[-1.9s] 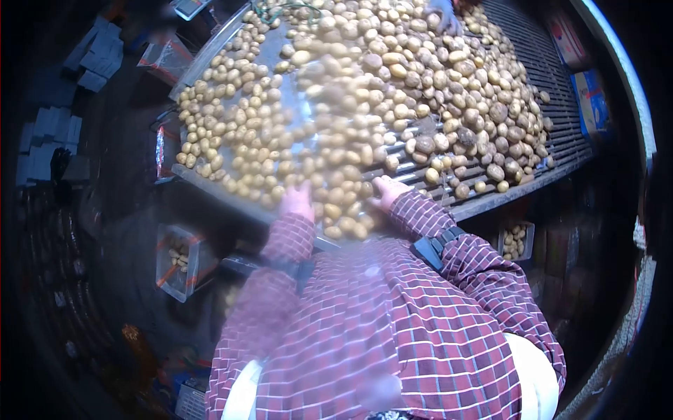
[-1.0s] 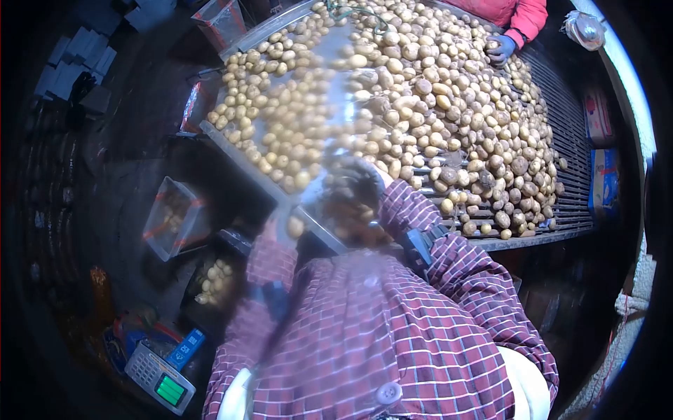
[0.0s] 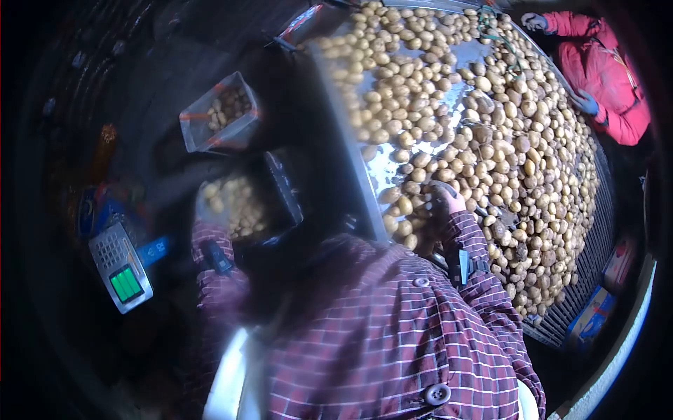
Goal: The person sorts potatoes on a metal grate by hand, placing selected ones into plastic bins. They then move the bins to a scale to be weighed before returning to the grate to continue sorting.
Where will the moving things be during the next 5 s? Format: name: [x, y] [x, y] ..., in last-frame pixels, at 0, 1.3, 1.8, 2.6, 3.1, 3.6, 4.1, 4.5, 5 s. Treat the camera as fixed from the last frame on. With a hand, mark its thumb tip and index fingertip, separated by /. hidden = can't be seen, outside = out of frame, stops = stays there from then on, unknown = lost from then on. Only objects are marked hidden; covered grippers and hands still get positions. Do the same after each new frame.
handful of brownish potatoes: hidden hidden hidden hidden hidden [421, 211] [420, 195] [335, 183] [200, 163]
left hand: [210, 182]/[217, 176] [466, 123]/[473, 103] [471, 147]/[478, 142] [427, 142]/[422, 141] [456, 182]/[452, 181] [432, 201]/[429, 201] [429, 184]/[427, 182] [321, 163]/[346, 166] [178, 153]/[199, 143]
right hand: [436, 186]/[429, 184] [495, 143]/[504, 134] [473, 188]/[480, 178] [505, 140]/[509, 127] [491, 201]/[493, 185] [526, 131]/[528, 120] [504, 144]/[509, 134] [505, 96]/[521, 84] [307, 76]/[317, 66]

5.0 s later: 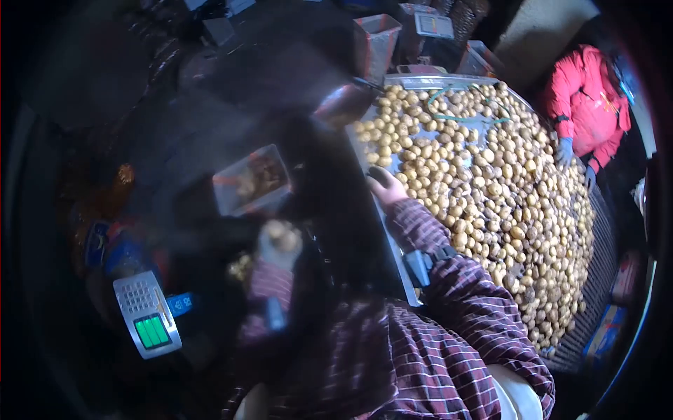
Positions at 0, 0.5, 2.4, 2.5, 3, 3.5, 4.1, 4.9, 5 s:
handful of yellow potatoes: hidden hidden hidden hidden [504, 257] [482, 299] [465, 284] [448, 238] [425, 239]
left hand: [263, 226]/[277, 219] [404, 197]/[399, 182] [439, 248]/[438, 233] [438, 247]/[439, 232] [445, 245]/[443, 231] [483, 198]/[489, 181] [496, 221]/[503, 211] [446, 221]/[461, 230] [414, 225]/[433, 229]
right hand: [365, 179]/[369, 168] [475, 304]/[488, 298] [522, 237]/[524, 229] [520, 233]/[522, 222] [503, 260]/[500, 250] [483, 306]/[483, 291] [464, 294]/[467, 278] [464, 255]/[465, 242] [456, 260]/[452, 251]

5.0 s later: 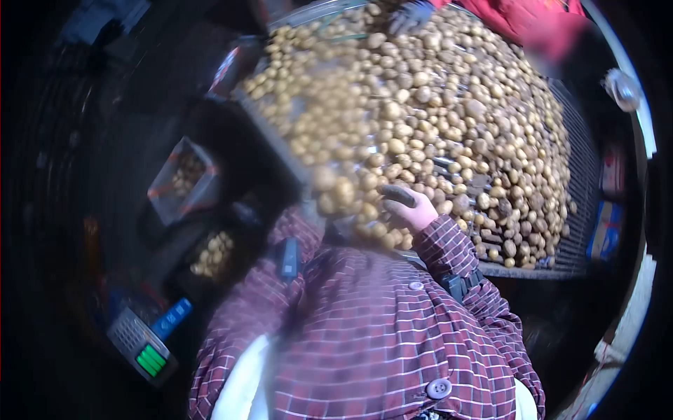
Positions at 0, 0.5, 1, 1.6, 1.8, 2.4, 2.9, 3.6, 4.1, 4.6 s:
handful of yellow potatoes: [334, 190] [227, 243] hidden hidden hidden hidden hidden hidden hidden hidden
oblong yellow potato: hidden hidden hidden [426, 196] [406, 184] [301, 178] [204, 223] hidden hidden hidden
round brownish potato: hidden hidden hidden [463, 199] [460, 193] [328, 175] hidden hidden hidden hidden
round yellow potato: hidden hidden hidden hidden hidden hidden hidden hidden [391, 227] [239, 239]
left hand: [312, 177]/[342, 172] [225, 233]/[226, 230] [411, 204]/[416, 195] [423, 207]/[423, 187] [403, 187]/[409, 174] [284, 174]/[296, 174] [176, 204]/[181, 201] [322, 157]/[321, 147] [374, 206]/[381, 203] [252, 226]/[247, 219]
right hand: [387, 204]/[381, 192] [392, 240]/[382, 227] [436, 250]/[438, 236] [460, 198]/[464, 195] [464, 195]/[458, 182] [376, 194]/[381, 157] [421, 201]/[419, 189] [441, 215]/[452, 204] [436, 212]/[430, 201] [460, 173]/[465, 161]

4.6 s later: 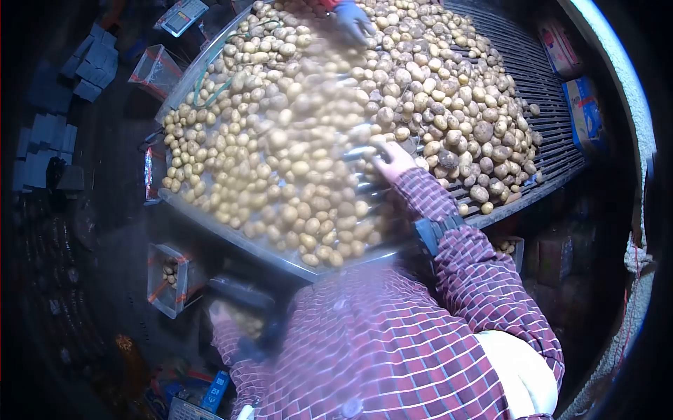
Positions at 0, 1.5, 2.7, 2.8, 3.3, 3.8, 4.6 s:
handful of large potatoes: hidden hidden hidden hidden hidden [248, 159] [267, 210]
left hand: [222, 295]/[217, 291] [241, 179]/[251, 167] [194, 248]/[188, 242] [205, 212]/[201, 204] [272, 138]/[263, 126] [258, 161]/[248, 148] [262, 183]/[272, 182]
right hand: [369, 159]/[371, 142] [304, 136]/[295, 122] [297, 225]/[294, 214] [302, 223]/[298, 212] [314, 193]/[307, 187] [270, 108]/[273, 102] [252, 167]/[246, 146]

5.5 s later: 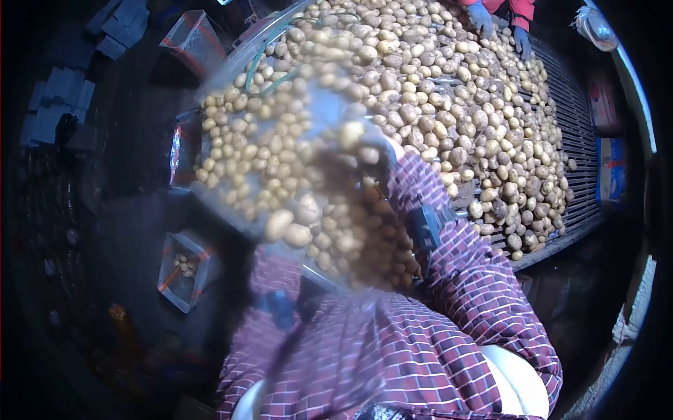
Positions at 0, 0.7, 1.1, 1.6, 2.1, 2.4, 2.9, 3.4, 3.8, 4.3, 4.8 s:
handful of large potatoes: [292, 224] [219, 318] [238, 334] hidden hidden hidden hidden hidden hidden hidden hidden
pair of yellow potatoes: [356, 142] [358, 236] [328, 262] [263, 326] hidden hidden hidden hidden hidden hidden hidden
left hand: [294, 214]/[302, 199] [201, 327]/[207, 311] [233, 349]/[236, 336] [261, 325]/[264, 312] [229, 297]/[222, 292] [279, 222]/[262, 207] [292, 222]/[278, 204] [409, 146]/[406, 116] [395, 234]/[402, 210] [379, 237]/[385, 222] [377, 225]/[378, 209]
right hand: [356, 141]/[338, 123] [358, 231]/[342, 214] [322, 254]/[314, 249] [275, 333]/[270, 320] [345, 283]/[332, 271] [407, 214]/[405, 200] [427, 107]/[433, 91] [425, 200]/[426, 179] [434, 160]/[433, 145] [448, 111]/[439, 101] [405, 197]/[397, 180]

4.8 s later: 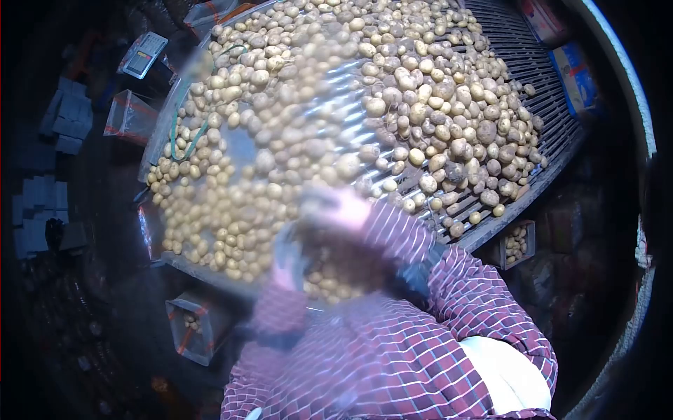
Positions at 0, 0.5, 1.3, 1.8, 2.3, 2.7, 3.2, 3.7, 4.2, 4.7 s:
handful of yellow potatoes: hidden [302, 271] [233, 328] hidden hidden hidden hidden hidden hidden hidden
handful of round potatoes: hidden hidden hidden hidden hidden [313, 287] [305, 283] [281, 284] [267, 274] [190, 326]
left hand: [307, 245]/[305, 228] [288, 266]/[299, 253] [216, 327]/[224, 315] [216, 319]/[212, 313] [315, 267]/[319, 257] [320, 278]/[324, 270] [306, 284]/[306, 260] [264, 270]/[288, 255] [253, 266]/[265, 250] [181, 339]/[185, 332]
right hand: [319, 211]/[308, 195] [344, 169]/[335, 160] [315, 319]/[306, 305] [358, 245]/[358, 230] [354, 197]/[352, 181] [361, 162]/[363, 145] [309, 152]/[306, 134] [301, 206]/[299, 194] [268, 270]/[260, 245] [299, 243]/[287, 240]

